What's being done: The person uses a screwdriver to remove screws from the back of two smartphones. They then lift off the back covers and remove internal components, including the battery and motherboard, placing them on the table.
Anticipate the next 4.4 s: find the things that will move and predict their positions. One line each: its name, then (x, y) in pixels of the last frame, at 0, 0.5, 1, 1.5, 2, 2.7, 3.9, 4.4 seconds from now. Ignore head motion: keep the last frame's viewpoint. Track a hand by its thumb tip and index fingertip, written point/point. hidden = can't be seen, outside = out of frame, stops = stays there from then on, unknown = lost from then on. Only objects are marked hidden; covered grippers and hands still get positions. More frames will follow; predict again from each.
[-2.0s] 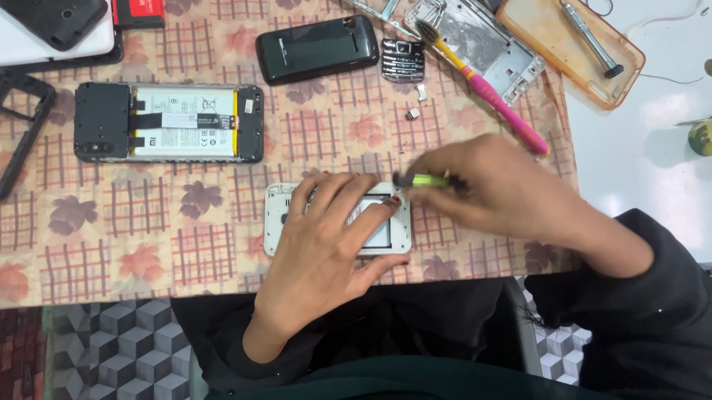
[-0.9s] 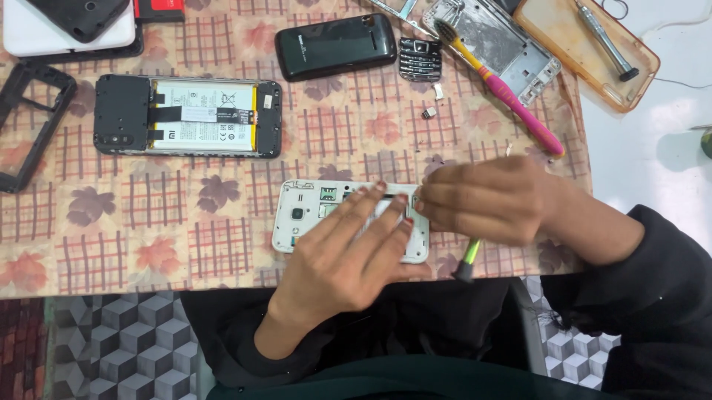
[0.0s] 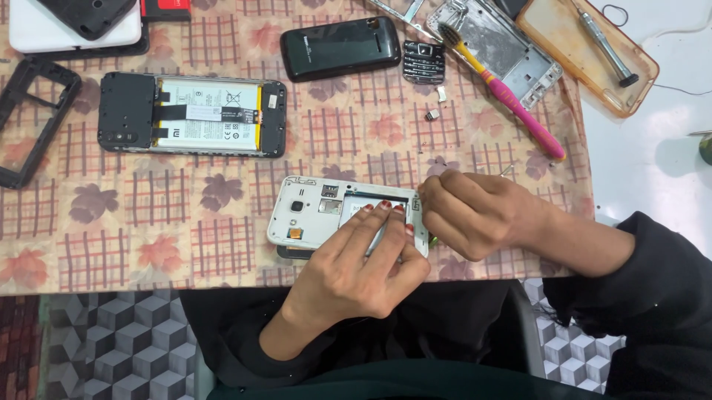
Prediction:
green and black screwdriver: (436, 238) (462, 212) (437, 249) (430, 237) (413, 227) (415, 221) stops
white smartphone with open back: (348, 218) (334, 227) (337, 231) (341, 223) (351, 223) stops
left hand: (409, 233)/(394, 247) (370, 319)/(367, 253) (284, 278)/(276, 246) (293, 245)/(278, 237) (299, 239)/(307, 195) (292, 239)/(308, 196) (309, 230)/(321, 199) (292, 230)/(313, 176)
right hand: (433, 186)/(448, 199) (435, 186)/(423, 174) (397, 269)/(379, 220) (407, 266)/(377, 215) (406, 260)/(379, 213) stops

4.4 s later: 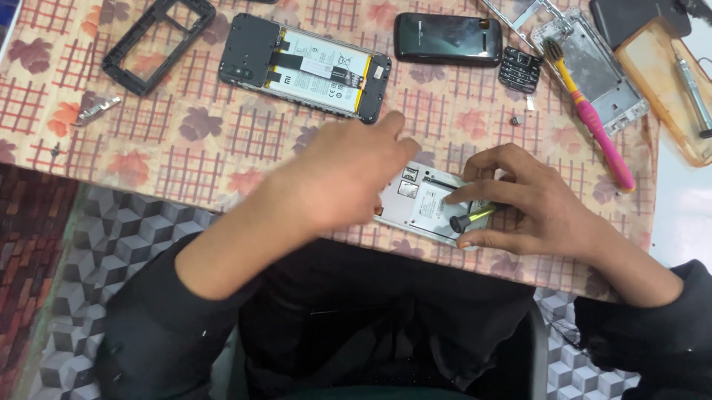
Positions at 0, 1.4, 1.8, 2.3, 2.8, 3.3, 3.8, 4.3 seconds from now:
green and black screwdriver: (484, 213) (522, 216) (474, 185) (460, 195) (484, 182) (479, 173) (483, 176) (477, 222)
left hand: (369, 198)/(402, 154) (363, 199)/(398, 154) (376, 200)/(403, 147) (379, 203)/(410, 147) (389, 204)/(448, 157) (378, 210)/(457, 151) (377, 195)/(420, 111) (372, 206)/(371, 180)
right hand: (466, 249)/(456, 202) (474, 238)/(477, 200) (459, 209)/(439, 185) (431, 218)/(423, 195) (470, 193)/(443, 187) (471, 176)/(442, 177) (473, 179)/(443, 178) (437, 244)/(438, 214)

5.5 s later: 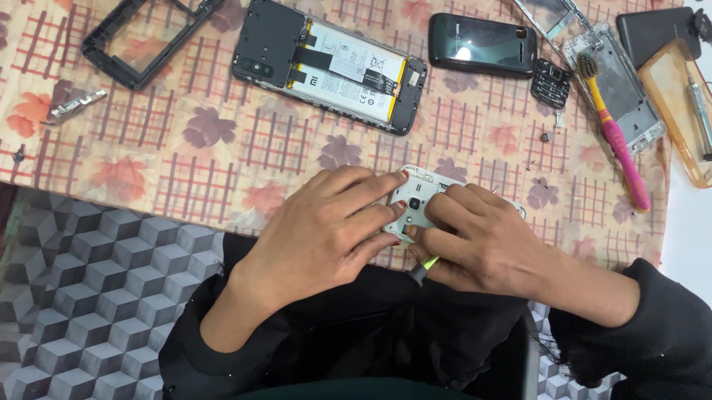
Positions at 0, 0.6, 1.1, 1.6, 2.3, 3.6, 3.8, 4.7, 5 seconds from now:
green and black screwdriver: (432, 261) (464, 258) (452, 257) (453, 274) (468, 264) (461, 262) (494, 276) (627, 139) (626, 146)
left hand: (394, 243)/(395, 212) (399, 239)/(405, 191) (399, 241)/(412, 180) (400, 243)/(411, 185) (403, 246)/(409, 194) (409, 246)/(409, 203) (410, 248)/(410, 201) (412, 254)/(408, 215) (463, 277)/(472, 227)
right hand: (423, 262)/(424, 237) (434, 250)/(431, 225) (431, 252)/(417, 224) (434, 245)/(422, 228) (433, 251)/(436, 228) (441, 253)/(438, 232) (462, 252)/(462, 242) (591, 167)/(696, 107) (587, 161)/(710, 105)

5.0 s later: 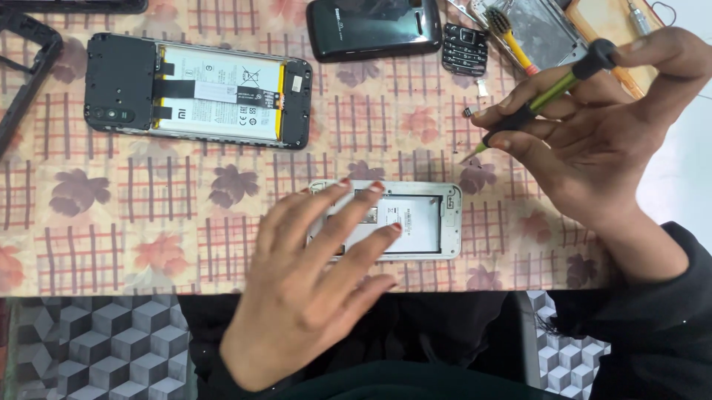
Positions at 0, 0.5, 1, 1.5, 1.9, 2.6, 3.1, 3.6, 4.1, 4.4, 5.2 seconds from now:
green and black screwdriver: (534, 106) (520, 116) (526, 115) (550, 147) (539, 155) (542, 158) (530, 158) (499, 198) (498, 187) (490, 164) (530, 122)
left hand: (395, 283)/(388, 229) (413, 263)/(441, 215) (450, 263)/(432, 221) (449, 264)/(423, 203) (453, 263)/(424, 203) (453, 265)/(425, 209) (452, 266)/(423, 210) (454, 263)/(431, 219) (450, 265)/(427, 219) (453, 264)/(428, 218) (451, 273)/(438, 219)
right hand: (508, 125)/(602, 42) (496, 131)/(590, 82) (500, 134)/(602, 79) (513, 170)/(627, 95) (505, 177)/(619, 130) (508, 182)/(627, 138) (498, 185)/(600, 138) (483, 216)/(538, 174) (479, 212)/(527, 167) (488, 197)/(530, 146) (488, 133)/(602, 94)

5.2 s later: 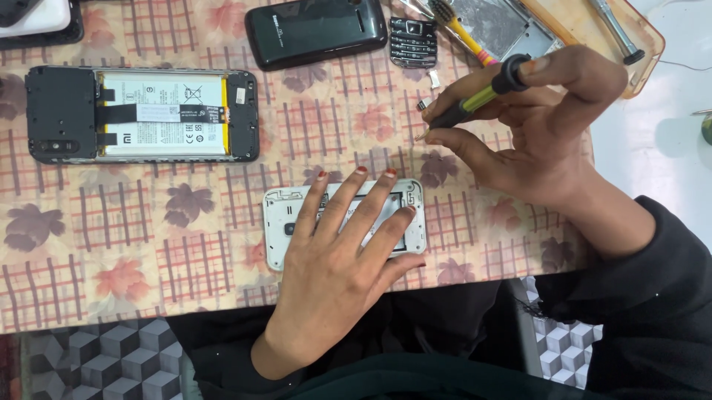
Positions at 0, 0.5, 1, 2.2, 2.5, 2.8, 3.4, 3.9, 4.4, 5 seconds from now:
green and black screwdriver: (467, 106) (495, 114) (494, 159) (490, 166) (488, 170) (468, 190) (464, 194) (463, 200) (463, 185) (487, 130)
right hand: (436, 121)/(522, 70) (452, 133)/(548, 56) (470, 190)/(502, 101) (460, 193)/(524, 117) (460, 198)/(524, 135) (464, 211)/(500, 171) (459, 215)/(472, 189) (450, 222)/(508, 182) (454, 221)/(502, 165) (455, 157)/(559, 58)

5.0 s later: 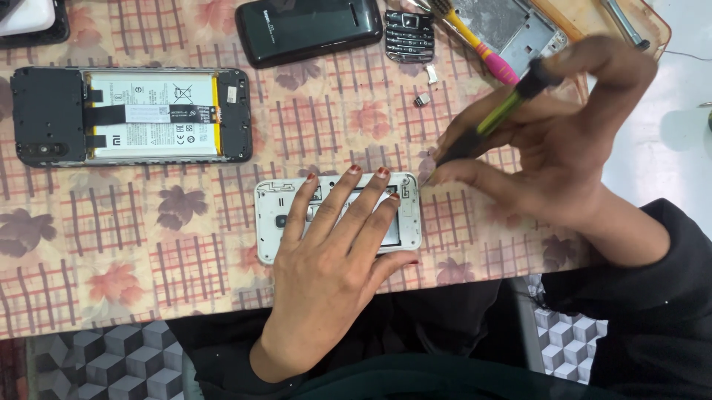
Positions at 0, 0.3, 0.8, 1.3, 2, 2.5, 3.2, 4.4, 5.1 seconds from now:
green and black screwdriver: (485, 127) (495, 97) (496, 115) (477, 164) (479, 164) (478, 163) (485, 171) (486, 184) (481, 182)
left hand: (414, 263)/(388, 206) (417, 262)/(390, 208) (417, 263)/(391, 207) (417, 265)/(391, 206) (417, 263)/(391, 207) (418, 263)/(391, 207) (419, 264)/(405, 215) stops
right hand: (453, 153)/(559, 51) (466, 123)/(557, 35) (465, 138)/(543, 58) (452, 195)/(517, 98) (454, 195)/(529, 103) (451, 193)/(523, 109) (457, 203)/(525, 120) (478, 204)/(530, 145) (460, 199)/(537, 139)

